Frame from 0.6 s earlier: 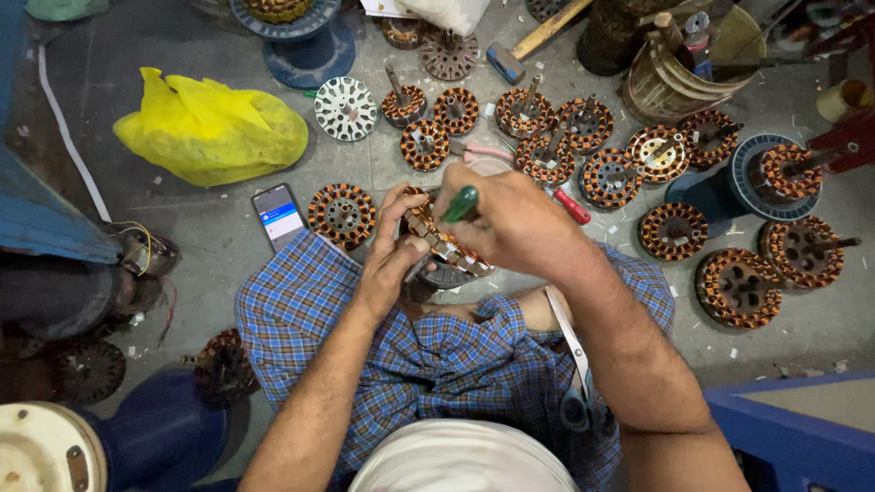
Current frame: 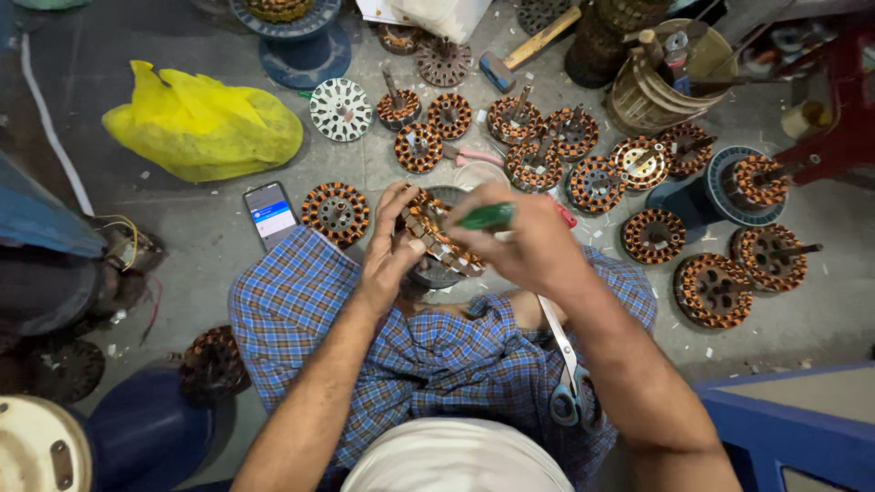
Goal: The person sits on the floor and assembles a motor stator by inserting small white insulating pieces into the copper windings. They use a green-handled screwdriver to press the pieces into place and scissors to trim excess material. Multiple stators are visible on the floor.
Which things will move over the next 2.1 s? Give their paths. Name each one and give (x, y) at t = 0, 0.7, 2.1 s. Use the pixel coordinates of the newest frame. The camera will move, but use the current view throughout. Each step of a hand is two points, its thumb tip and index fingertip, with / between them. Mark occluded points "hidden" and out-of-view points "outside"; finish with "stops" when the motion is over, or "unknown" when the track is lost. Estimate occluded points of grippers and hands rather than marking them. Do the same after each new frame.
copper-wound motor stator: (443, 235) (450, 237) (483, 245)
green-handled screwdriver: (479, 219) (519, 254) hidden
left hand: (418, 244)/(413, 185) (418, 251)/(428, 182) (397, 191)/(396, 169)
right hand: (451, 238)/(454, 218) (530, 268)/(528, 254) (477, 192)/(471, 184)

